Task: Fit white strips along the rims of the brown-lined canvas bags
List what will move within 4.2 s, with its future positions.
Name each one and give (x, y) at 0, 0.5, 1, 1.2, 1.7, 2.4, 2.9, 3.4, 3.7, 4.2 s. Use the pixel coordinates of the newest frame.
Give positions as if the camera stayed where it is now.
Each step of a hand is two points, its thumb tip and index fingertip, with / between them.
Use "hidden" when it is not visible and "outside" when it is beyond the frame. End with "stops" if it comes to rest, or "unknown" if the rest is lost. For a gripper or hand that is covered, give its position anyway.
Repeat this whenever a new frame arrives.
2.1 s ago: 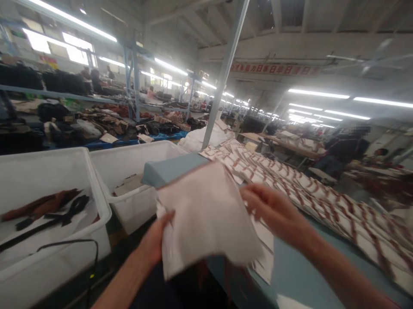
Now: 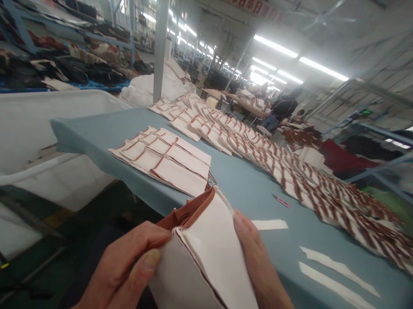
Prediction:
brown-lined canvas bag: (197, 257) outside (180, 297) outside outside outside stops
right hand: (229, 211)/(219, 225) (173, 254)/(177, 263) (169, 298)/(180, 282) outside/(179, 290) outside/(181, 299) (163, 290)/(176, 297) (165, 296)/(175, 297) (163, 296)/(179, 293) (163, 295)/(180, 293) (166, 286)/(181, 292)

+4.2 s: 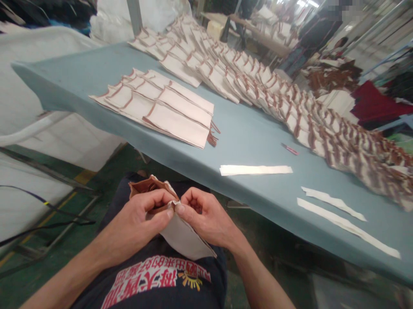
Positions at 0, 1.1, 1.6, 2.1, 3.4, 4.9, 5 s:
brown-lined canvas bag: (176, 225) (167, 222) (159, 218) (147, 229) (158, 215) hidden (192, 210)
left hand: (174, 207)/(176, 218) (172, 203)/(172, 217) (160, 204)/(159, 221) unknown
right hand: (163, 207)/(183, 214) (164, 209)/(175, 210) (163, 225)/(173, 228) (149, 244)/(151, 248) (166, 236)/(170, 239) (227, 184)/(229, 183) (224, 176)/(229, 171)

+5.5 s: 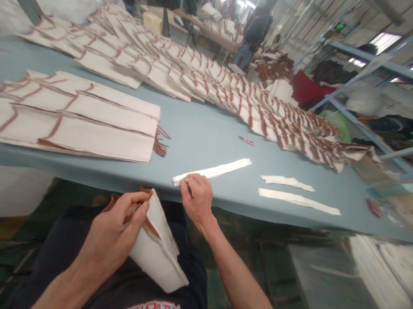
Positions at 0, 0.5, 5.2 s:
brown-lined canvas bag: (154, 245) (158, 244) (122, 266)
white strip: (213, 172) (209, 167) (145, 275)
left hand: (147, 203)/(151, 200) (176, 193)/(181, 180) (118, 237)/(133, 234)
right hand: (184, 182)/(180, 187) (213, 163)/(207, 173) (134, 247)/(135, 267)

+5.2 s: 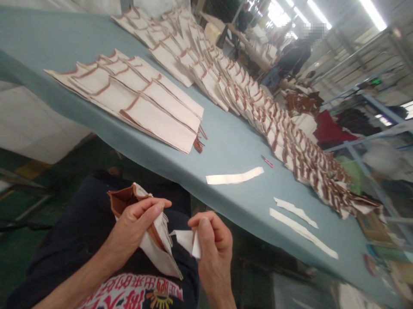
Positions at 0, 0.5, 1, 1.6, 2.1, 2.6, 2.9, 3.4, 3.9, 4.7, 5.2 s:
brown-lined canvas bag: (148, 232) (146, 230) (143, 229) (135, 230) (129, 231) (123, 234) (122, 235) (122, 238) (103, 239) (116, 245) (123, 252)
white strip: (188, 241) (183, 226) (167, 235) (158, 239) (156, 239) (154, 235) (153, 235) (155, 229) (134, 235) (150, 238) (156, 246)
right hand: (200, 214)/(184, 232) (211, 220)/(187, 236) (172, 245)/(172, 261) (150, 231)/(147, 235) (149, 219)/(147, 236) (145, 225)/(151, 243) (144, 222)/(153, 243) (150, 217)/(159, 235) (133, 225)/(139, 240) (141, 239)/(151, 257) (145, 241)/(152, 253)

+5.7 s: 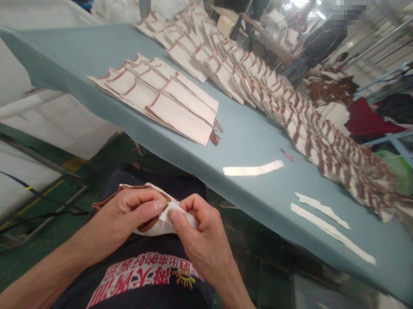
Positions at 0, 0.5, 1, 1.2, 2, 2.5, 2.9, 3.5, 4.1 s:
brown-lined canvas bag: (152, 215) (147, 215) (148, 213) (146, 207) (139, 211) (133, 215) (128, 216) (134, 221) (155, 208)
white strip: (179, 216) (174, 215) (172, 213) (169, 215) (165, 221) (161, 232) (156, 233) (162, 236) (173, 258)
left hand: (167, 203)/(144, 229) (165, 201)/(152, 225) (161, 205)/(159, 218) (163, 212)/(164, 213) (151, 210)/(156, 224) (151, 216)/(159, 226) (152, 217)/(154, 228) (141, 207)/(146, 214) (157, 208)/(162, 228)
right hand: (169, 212)/(177, 223) (165, 209)/(174, 221) (163, 207)/(172, 218) (165, 207)/(171, 218) (155, 212)/(167, 224) (151, 210)/(161, 228) (149, 211)/(160, 228) (173, 194)/(171, 205) (152, 220)/(174, 212)

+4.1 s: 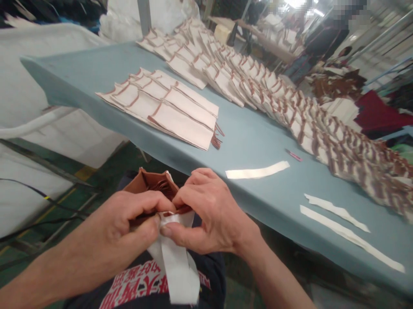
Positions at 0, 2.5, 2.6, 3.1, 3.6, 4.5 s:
brown-lined canvas bag: (158, 215) (168, 216) (168, 217) (167, 227) (169, 223) (166, 224)
left hand: (160, 215)/(166, 234) (175, 209)/(157, 239) (174, 215)/(156, 246) (174, 220)/(165, 240) (179, 220)/(165, 238) (174, 223)/(155, 240)
right hand: (155, 227)/(177, 217) (172, 223)/(179, 234) (171, 225)/(179, 231) (180, 221)/(177, 224) (181, 211)/(182, 221) (176, 220)/(175, 222)

